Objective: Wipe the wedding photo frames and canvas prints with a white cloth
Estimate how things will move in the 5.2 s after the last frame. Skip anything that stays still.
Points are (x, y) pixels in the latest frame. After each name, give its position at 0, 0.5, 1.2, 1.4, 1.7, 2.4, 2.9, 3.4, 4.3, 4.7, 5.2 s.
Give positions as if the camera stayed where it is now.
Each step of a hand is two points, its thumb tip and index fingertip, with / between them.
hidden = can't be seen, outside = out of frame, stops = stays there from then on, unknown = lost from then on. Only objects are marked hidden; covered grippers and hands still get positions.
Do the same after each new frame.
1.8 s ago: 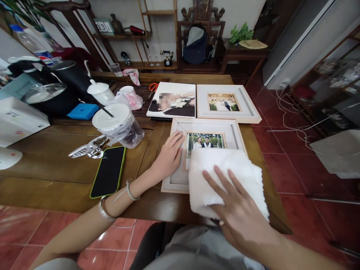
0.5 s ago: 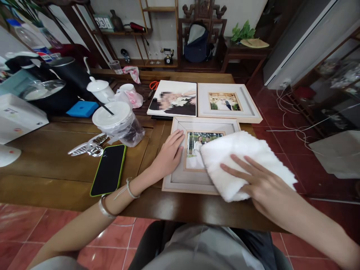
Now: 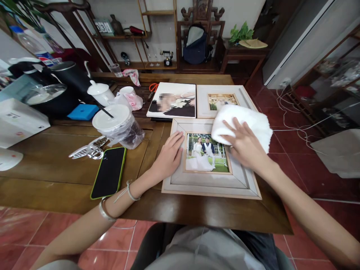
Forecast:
white cloth: (242, 127) (228, 192) (222, 129) (221, 151) (226, 192) (232, 129) (228, 173) (214, 143) (207, 170) (220, 168) (259, 157)
right hand: (235, 147)/(220, 137) (240, 224)/(211, 220) (223, 147)/(204, 144) (225, 174)/(202, 167) (247, 216)/(212, 211) (234, 148)/(219, 141) (244, 196)/(213, 188) (215, 164)/(195, 159) (187, 193)/(182, 183) (202, 190)/(201, 189) (273, 187)/(249, 179)

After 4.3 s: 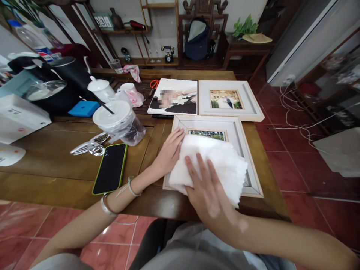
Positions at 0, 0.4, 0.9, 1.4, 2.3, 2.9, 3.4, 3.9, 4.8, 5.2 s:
white cloth: (209, 167) (222, 166) (262, 155) (224, 172) (280, 105) (198, 119) (224, 133) (213, 130) (290, 112) (239, 122)
right hand: (188, 190)/(183, 180) (203, 187)/(202, 186) (275, 185)/(251, 177) (218, 196)/(203, 186) (266, 133)/(268, 131) (204, 134)/(183, 135) (230, 145)/(207, 140) (214, 150)/(194, 145) (292, 138)/(267, 131) (233, 139)/(219, 134)

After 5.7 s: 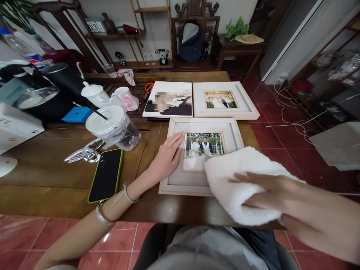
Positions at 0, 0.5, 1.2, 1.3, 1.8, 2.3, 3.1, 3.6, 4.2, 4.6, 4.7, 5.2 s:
white cloth: (246, 182) (225, 122) (224, 178) (221, 163) (220, 137) (218, 180) (218, 165) (251, 153) (232, 175) (209, 171) (214, 155) (200, 177)
left hand: (182, 148)/(187, 135) (180, 147)/(186, 135) (180, 147)/(186, 136) (180, 148)/(186, 136) (180, 147)/(187, 135) (180, 148)/(187, 136) (180, 148)/(187, 136) (180, 148)/(187, 135) (180, 148)/(187, 135) (180, 149)/(187, 136) (180, 149)/(187, 136) (178, 142)/(185, 136)
right hand: (279, 205)/(240, 204) (229, 138)/(212, 132) (245, 204)/(212, 201) (243, 186)/(211, 180) (227, 154)/(204, 150) (227, 202)/(201, 199) (220, 189)/(204, 186) (266, 179)/(243, 172) (229, 201)/(219, 194) (210, 196)/(189, 185) (223, 180)/(200, 164) (176, 200)/(176, 193)

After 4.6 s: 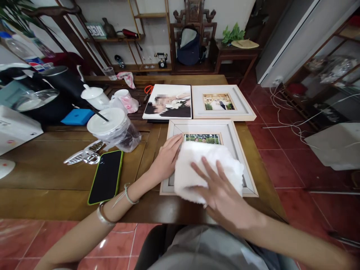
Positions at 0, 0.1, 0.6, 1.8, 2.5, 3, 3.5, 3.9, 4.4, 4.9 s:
white cloth: (208, 171) (213, 155) (200, 177) (191, 122) (205, 124) (261, 134) (221, 122) (222, 130) (223, 180) (221, 119)
left hand: (180, 150)/(187, 137) (180, 150)/(186, 137) (178, 143)/(184, 137) (181, 149)/(187, 138) stops
right hand: (210, 195)/(189, 185) (222, 179)/(200, 164) (177, 199)/(177, 193) (198, 134)/(181, 134) (210, 134)/(192, 136) (267, 128)/(267, 140) (228, 137)/(212, 134) (225, 147)/(208, 143) (235, 206)/(210, 195) (225, 138)/(207, 132)

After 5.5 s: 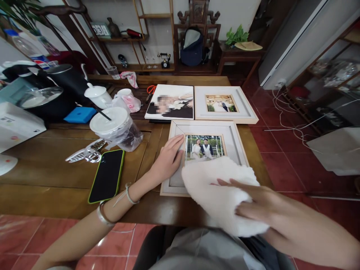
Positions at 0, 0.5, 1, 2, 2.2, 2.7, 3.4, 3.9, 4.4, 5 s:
white cloth: (224, 191) (230, 174) (226, 141) (257, 114) (233, 140) (222, 186) (211, 126) (225, 175) (210, 164) (244, 170)
left hand: (183, 150)/(188, 138) (183, 150)/(187, 138) (183, 150)/(188, 138) (182, 150)/(188, 138) (182, 150)/(187, 138) (183, 150)/(188, 138) (183, 150)/(187, 138) (182, 149)/(186, 138) (175, 142)/(184, 136) (184, 151)/(188, 138)
right hand: (261, 211)/(233, 213) (221, 196)/(228, 201) (233, 162)/(215, 160) (263, 151)/(241, 149) (240, 158)/(223, 154) (241, 214)/(212, 204) (221, 140)/(199, 136) (229, 202)/(211, 203) (211, 185)/(188, 179) (251, 192)/(226, 193)

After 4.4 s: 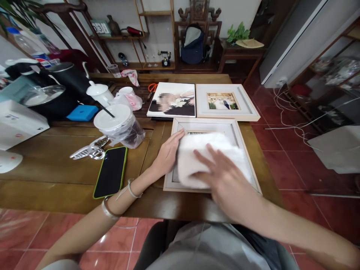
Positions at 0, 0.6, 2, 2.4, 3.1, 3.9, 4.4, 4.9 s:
white cloth: (213, 160) (247, 166) (250, 145) (210, 141) (236, 169) (229, 124) (223, 172) (239, 106)
left hand: (178, 139)/(187, 133) (187, 148)/(190, 135) (187, 148)/(191, 136) (187, 147)/(189, 129) (189, 151)/(191, 135) (187, 149)/(191, 135) stops
right hand: (214, 180)/(192, 174) (253, 187)/(229, 188) (262, 144)/(247, 149) (208, 159)/(194, 158) (267, 180)/(271, 193) (230, 143)/(214, 137) (237, 191)/(217, 183) (245, 136)/(233, 134)

